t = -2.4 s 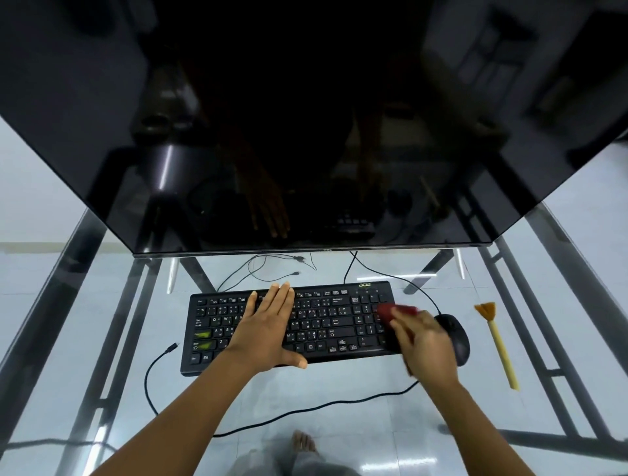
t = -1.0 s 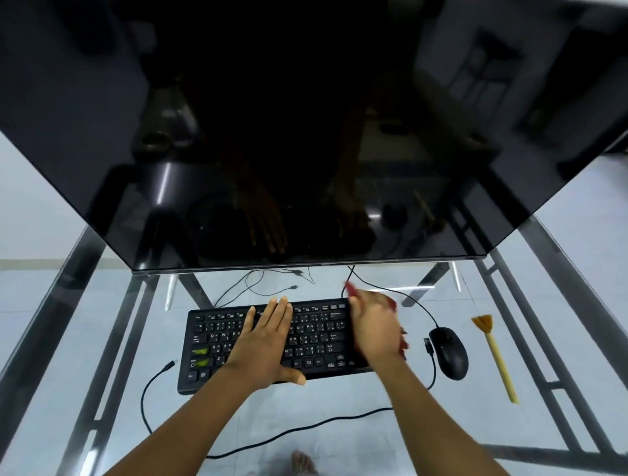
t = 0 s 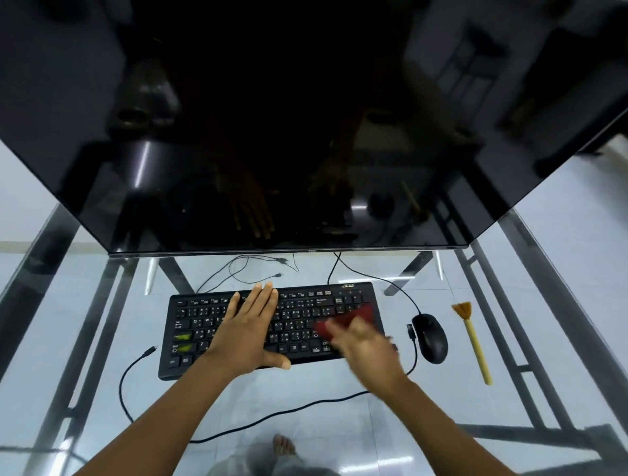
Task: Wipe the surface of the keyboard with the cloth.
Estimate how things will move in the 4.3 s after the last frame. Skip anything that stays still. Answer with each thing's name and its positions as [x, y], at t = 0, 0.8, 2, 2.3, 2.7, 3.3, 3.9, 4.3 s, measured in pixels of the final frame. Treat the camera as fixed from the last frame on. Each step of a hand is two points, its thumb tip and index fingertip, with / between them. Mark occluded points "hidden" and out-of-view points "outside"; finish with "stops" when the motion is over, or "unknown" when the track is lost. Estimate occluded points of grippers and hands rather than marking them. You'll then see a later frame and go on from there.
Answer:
red cloth: [345, 320] [357, 298] [277, 331] [274, 326] [251, 316] [241, 303] [346, 289] [334, 291]
left hand: [296, 361]/[275, 283] [307, 359]/[288, 282] [257, 359]/[230, 284] [252, 361]/[224, 287] [255, 362]/[228, 288] [254, 362]/[223, 289] [297, 330]/[269, 273] [319, 348]/[295, 309]
right hand: [337, 329]/[332, 317] [359, 300]/[353, 285] [265, 352]/[253, 335] [259, 352]/[247, 335] [250, 328]/[245, 310] [250, 311]/[242, 291] [330, 302]/[329, 281] [338, 297]/[336, 279]

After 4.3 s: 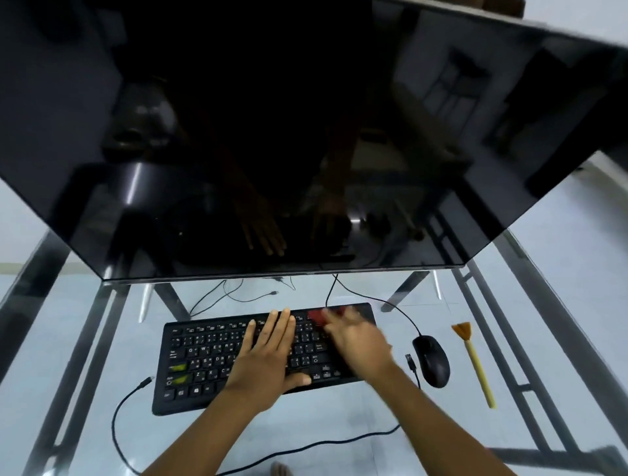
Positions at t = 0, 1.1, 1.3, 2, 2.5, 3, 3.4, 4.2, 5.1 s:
red cloth: [325, 318] [350, 329] [314, 333] [228, 343] [202, 334] [172, 369] [196, 348] [217, 379] [167, 344]
left hand: [311, 378]/[285, 337] [270, 374]/[233, 308] [209, 387]/[167, 322] [198, 399]/[165, 332] [196, 398]/[159, 328] [190, 404]/[155, 333] [196, 414]/[159, 334] [194, 420]/[157, 336] [194, 420]/[154, 337]
right hand: [329, 324]/[326, 305] [349, 329]/[349, 317] [293, 356]/[290, 347] [208, 387]/[206, 360] [192, 314]/[195, 301] [160, 388]/[149, 377] [195, 351]/[188, 337] [215, 398]/[202, 390] [169, 345]/[161, 336]

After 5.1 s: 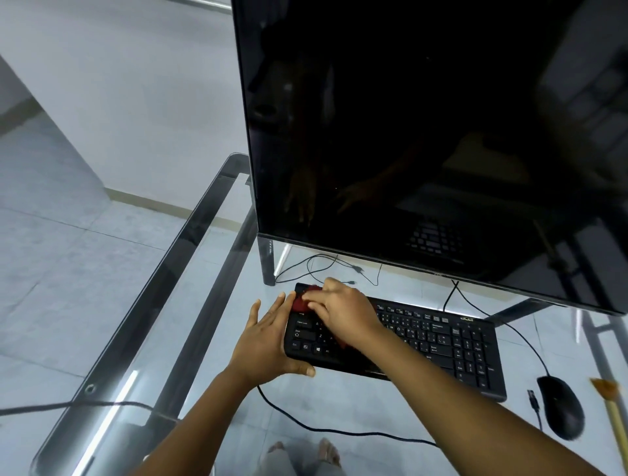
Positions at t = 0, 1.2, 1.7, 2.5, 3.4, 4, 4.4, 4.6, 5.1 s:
red cloth: [305, 300] [343, 317] [340, 309] [387, 344] [411, 322] [467, 338] [465, 326] [478, 351] [452, 379]
left hand: [321, 374]/[293, 291] [318, 373]/[289, 287] [329, 370]/[301, 282] [338, 338]/[313, 278] [383, 381]/[370, 301] [422, 389]/[414, 306] stops
right hand: [308, 302]/[300, 292] [335, 296]/[331, 280] [323, 320]/[317, 303] [374, 316]/[365, 299] [400, 333]/[391, 315] [473, 320]/[471, 308] [457, 329]/[454, 314] [487, 341]/[483, 325] [436, 399]/[426, 375]

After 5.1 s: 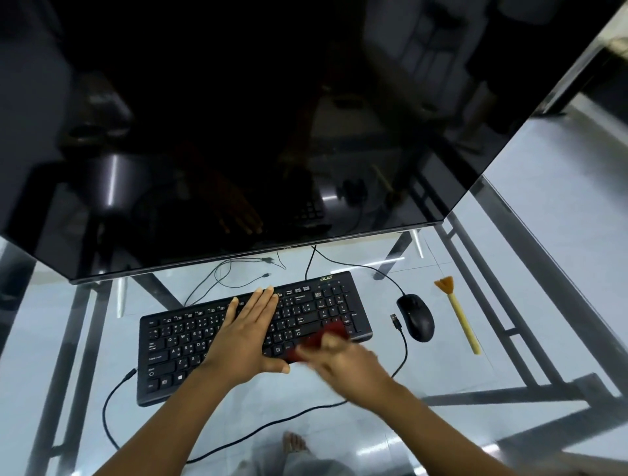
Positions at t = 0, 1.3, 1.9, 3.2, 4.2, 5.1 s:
red cloth: [320, 339] [321, 293] [330, 289] [310, 293] [252, 325] [173, 324]
left hand: [295, 362]/[275, 287] [294, 367]/[275, 290] [295, 363]/[275, 287] [292, 365]/[274, 289] [187, 382]/[149, 305] [186, 384]/[130, 314]
right hand: [309, 364]/[297, 346] [325, 279]/[322, 279] [327, 297]/[320, 282] [288, 302]/[290, 280] [240, 306]/[236, 287] [164, 307]/[160, 295]

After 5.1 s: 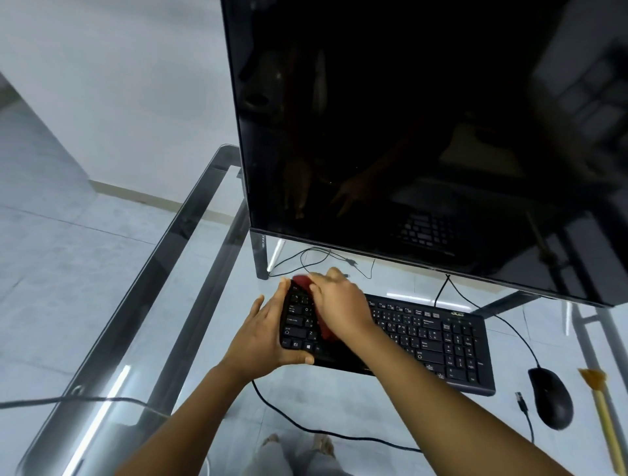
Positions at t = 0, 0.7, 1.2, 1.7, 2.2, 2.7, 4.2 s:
red cloth: [313, 299] [316, 319] [312, 345] [304, 305] [297, 310] [325, 343] [376, 334]
left hand: [319, 359]/[286, 276] [313, 366]/[282, 279] [310, 375]/[282, 286] [319, 360]/[286, 279] [316, 361]/[282, 281] [319, 364]/[287, 281] [335, 349]/[316, 296]
right hand: [313, 282]/[308, 270] [312, 329]/[300, 316] [299, 352]/[288, 340] [305, 309]/[298, 291] [291, 315]/[282, 303] [312, 316]/[303, 301] [376, 307]/[370, 292]

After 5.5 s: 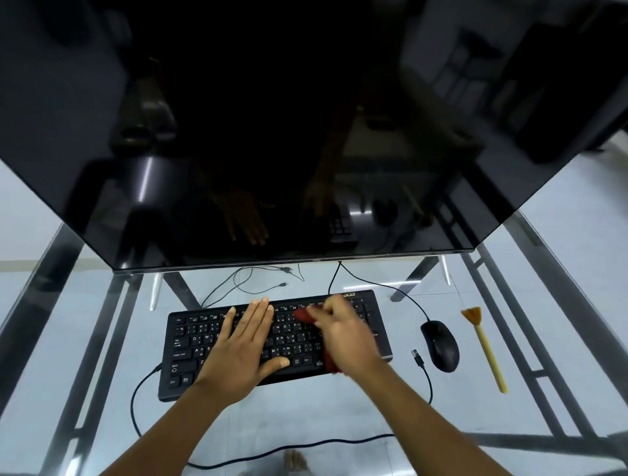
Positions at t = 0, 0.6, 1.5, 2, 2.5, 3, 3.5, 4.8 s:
red cloth: [320, 333] [329, 338] [297, 311] [276, 331] [290, 323] [288, 332] [243, 323] [262, 350]
left hand: [287, 357]/[269, 309] [283, 358]/[265, 311] [274, 369]/[251, 310] [264, 370]/[235, 307] [210, 379]/[174, 309] [207, 380]/[171, 313] [209, 387]/[176, 308] [208, 368]/[191, 316]
right hand: [312, 317]/[315, 319] [326, 325]/[335, 336] [295, 301]/[300, 301] [267, 339]/[272, 331] [280, 313]/[270, 302] [278, 312]/[268, 307] [225, 343]/[247, 337] [252, 361]/[276, 354]

